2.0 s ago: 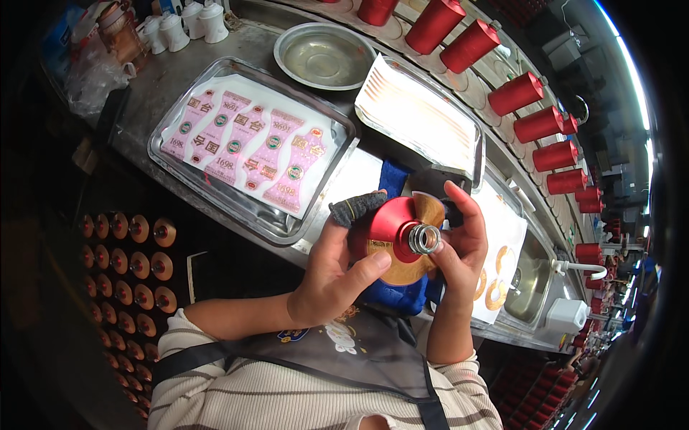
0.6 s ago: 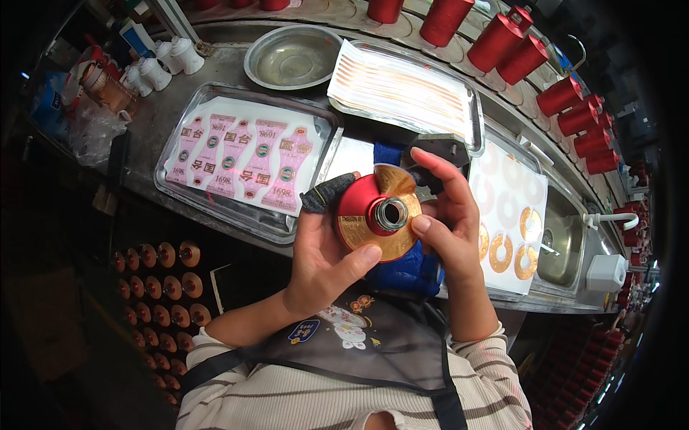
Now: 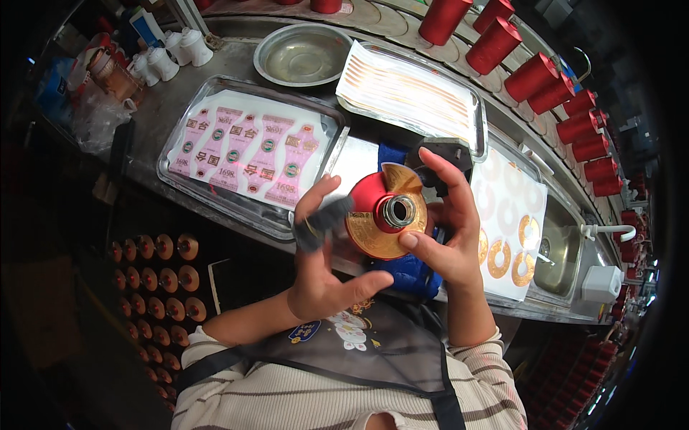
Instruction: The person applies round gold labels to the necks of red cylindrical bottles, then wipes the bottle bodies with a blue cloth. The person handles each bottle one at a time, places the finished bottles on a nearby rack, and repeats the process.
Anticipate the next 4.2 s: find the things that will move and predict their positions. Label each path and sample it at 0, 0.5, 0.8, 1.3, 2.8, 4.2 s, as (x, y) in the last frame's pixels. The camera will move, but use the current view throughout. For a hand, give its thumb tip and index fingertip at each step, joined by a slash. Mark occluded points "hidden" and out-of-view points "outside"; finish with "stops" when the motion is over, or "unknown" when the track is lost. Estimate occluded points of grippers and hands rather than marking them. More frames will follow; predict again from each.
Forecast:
red cylindrical bottle: (380, 209) (373, 208) (371, 203) (367, 201) (370, 209) (366, 211)
gold ring label: (392, 239) (389, 236) (384, 224) (372, 223) (370, 227) (365, 233)
left hand: (385, 277)/(350, 187) (372, 268)/(356, 224) (395, 262)/(383, 241) (385, 255)/(380, 241) (366, 217)/(362, 154) (368, 239)/(369, 165)
right hand: (401, 237)/(420, 156) (398, 233)/(417, 147) (407, 210)/(415, 145) (404, 203)/(409, 145) (408, 214)/(429, 149) (382, 227)/(394, 184)

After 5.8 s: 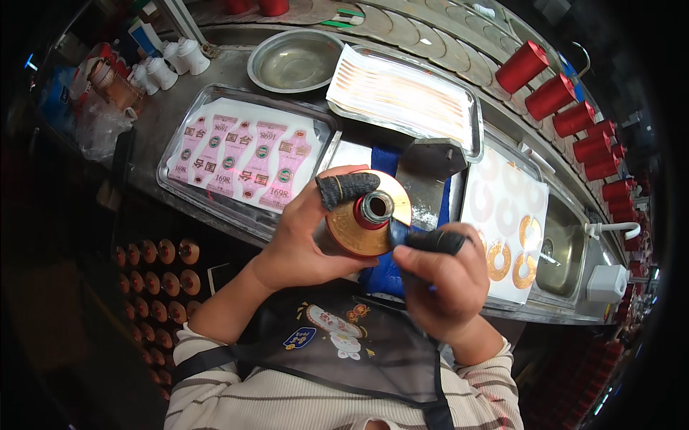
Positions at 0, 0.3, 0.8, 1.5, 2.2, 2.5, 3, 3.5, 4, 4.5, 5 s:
red cylindrical bottle: (363, 215) (373, 212) (381, 206) (386, 201) (382, 203) (386, 200) (379, 194) (388, 194) (365, 200) (356, 202) (368, 201)
gold ring label: (364, 234) (375, 225) (384, 222) (383, 217) (384, 216) (388, 214) (379, 208) (388, 209) (364, 219) (356, 221) (370, 216)
dark blue scraper: (407, 241) (405, 239) (394, 259) (414, 238) (417, 240) (416, 239) (412, 237) (395, 257) (427, 222) (419, 161) (434, 188)
left hand: (371, 261)/(366, 183) (386, 244)/(371, 180) (402, 238)/(365, 182) (400, 246)/(354, 171) (409, 247)/(352, 161) (401, 249)/(371, 166) (389, 239)/(362, 157) (400, 228)/(364, 170) (382, 237)/(360, 175) (359, 249)/(359, 168) (383, 243)/(358, 165)
right hand: (408, 258)/(406, 242) (409, 248)/(401, 241) (403, 262)/(392, 256) (401, 248)/(410, 239) (402, 248)/(410, 238) (399, 248)/(409, 237) (400, 244)/(405, 231) (390, 263)/(387, 248) (408, 217)/(421, 203) (400, 152)/(411, 143) (412, 177)/(423, 166)

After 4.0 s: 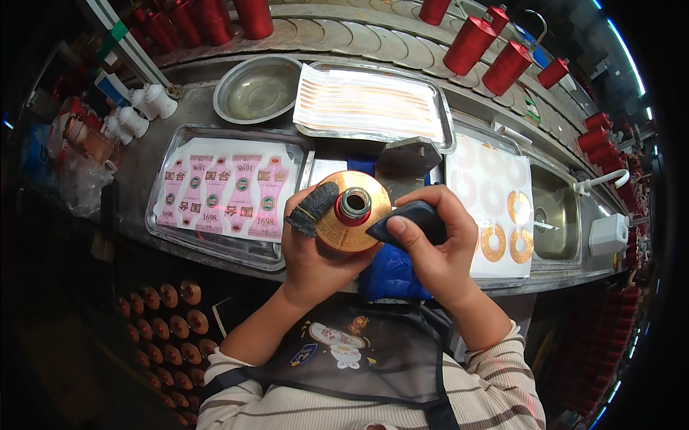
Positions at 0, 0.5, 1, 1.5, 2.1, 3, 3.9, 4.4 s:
red cylindrical bottle: (349, 214) (342, 216) (342, 215) (340, 215) (331, 207) (339, 198) (412, 223) (410, 223)
gold ring label: (350, 232) (342, 236) (355, 229) (357, 233) (346, 219) (332, 158) hidden hidden
dark blue scraper: (409, 225) (390, 168) (409, 191) (344, 134) (399, 166) (434, 247) (444, 269) (461, 260)
left hand: (371, 246)/(337, 191) (350, 262)/(335, 185) (373, 251)/(334, 183) (359, 267)/(345, 176) (362, 241)/(324, 174) (370, 215)/(302, 147) (442, 227)/(378, 175) (191, 169)/(179, 162)
right hand: (389, 223)/(400, 208) (370, 163)/(380, 151) (386, 185)/(395, 171) (326, 153)/(332, 138) (382, 173)/(387, 159) (424, 239)/(428, 215) (422, 273)/(428, 230) (454, 239)/(450, 214)

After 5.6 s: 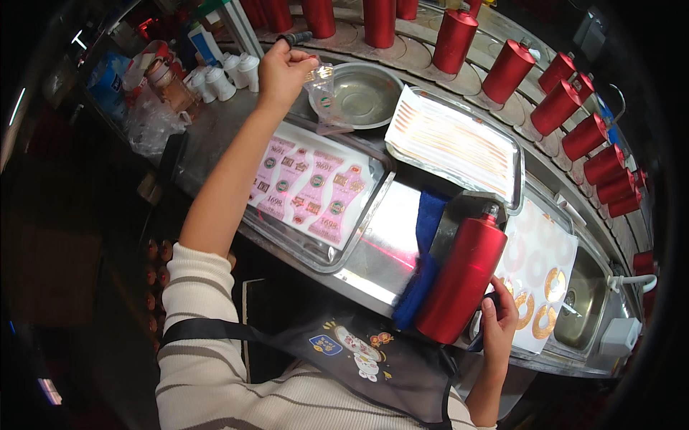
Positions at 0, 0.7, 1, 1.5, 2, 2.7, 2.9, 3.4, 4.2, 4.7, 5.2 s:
dark blue scraper: (480, 328) (478, 341) hidden hidden hidden hidden hidden hidden hidden hidden hidden
pink decal with gold lettering: (326, 99) (363, 96) (433, 195) (501, 338) (475, 292) (475, 290) (474, 290) (477, 292) (473, 289) (477, 291) (482, 292)
left hand: (315, 61)/(306, 57) (354, 69)/(342, 69) (393, 159)/(385, 141) (494, 253)/(503, 224) (459, 216)/(452, 188) (436, 328)/(440, 255) (434, 328)/(445, 252) (438, 334)/(471, 272) (435, 337)/(468, 273) (438, 339)/(456, 250) (447, 323)/(478, 257)
right hand: (484, 298)/(491, 274) (449, 349)/(482, 297) (443, 337)/(482, 287) (454, 340)/(481, 288) (447, 324)/(472, 284) (452, 332)/(482, 284) (454, 324)/(484, 276) (454, 312)/(485, 259) (450, 316)/(480, 258) (452, 317)/(496, 255) (458, 306)/(493, 251)

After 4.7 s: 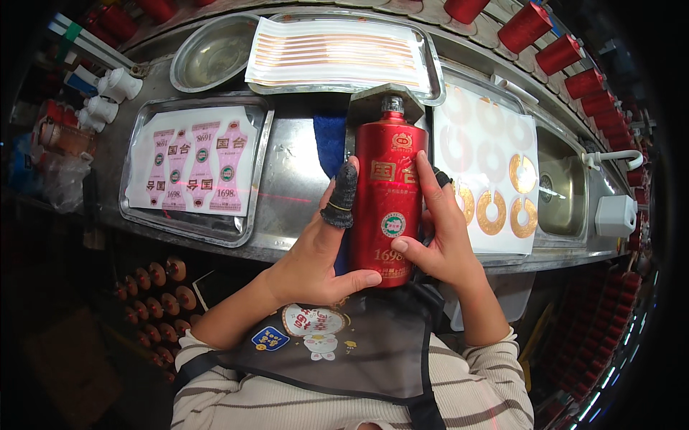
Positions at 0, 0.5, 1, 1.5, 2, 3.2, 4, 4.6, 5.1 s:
left hand: (379, 277)/(353, 167) (383, 256)/(386, 166) (381, 261)/(383, 168) (370, 259)/(372, 171) (371, 267)/(375, 170) (378, 267)/(355, 161) unknown
right hand: (388, 246)/(419, 156) (388, 232)/(407, 153) (394, 236)/(407, 157) (401, 267)/(416, 175) (400, 276)/(414, 170) (406, 256)/(430, 208) (410, 260)/(432, 206) (422, 246)/(431, 204) (403, 268)/(416, 195)

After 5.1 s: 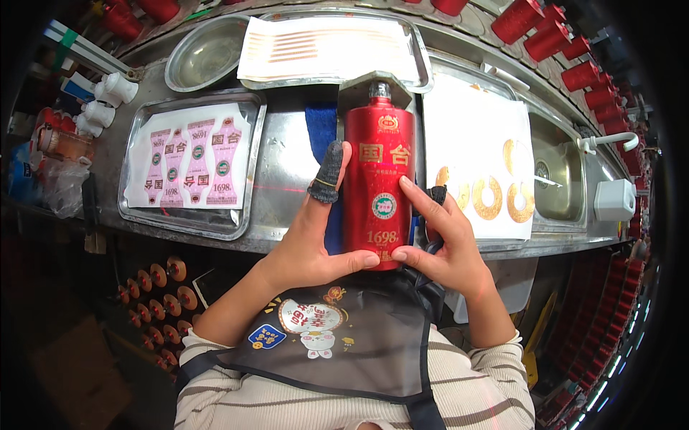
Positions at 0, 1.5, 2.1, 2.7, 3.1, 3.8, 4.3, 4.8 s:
dark blue scraper: (431, 258) (434, 128) (424, 188) (425, 148) (377, 299) (429, 247) (429, 252) (430, 231)
pink decal with gold lettering: (384, 193) (398, 198) (390, 194) stops
left hand: (376, 263)/(346, 153) (387, 269)/(346, 166) (364, 249)/(339, 168) (369, 245)/(332, 166) (353, 245)/(329, 181) (389, 277)/(383, 244) (361, 270)/(348, 238) (371, 259)/(363, 217)
right hand: (396, 256)/(404, 181) (417, 126)/(420, 96) (407, 194)/(419, 163) (415, 149)/(423, 129) (385, 309)/(378, 301) (427, 235)/(443, 228) (419, 235)/(437, 228) (432, 214)/(442, 212)

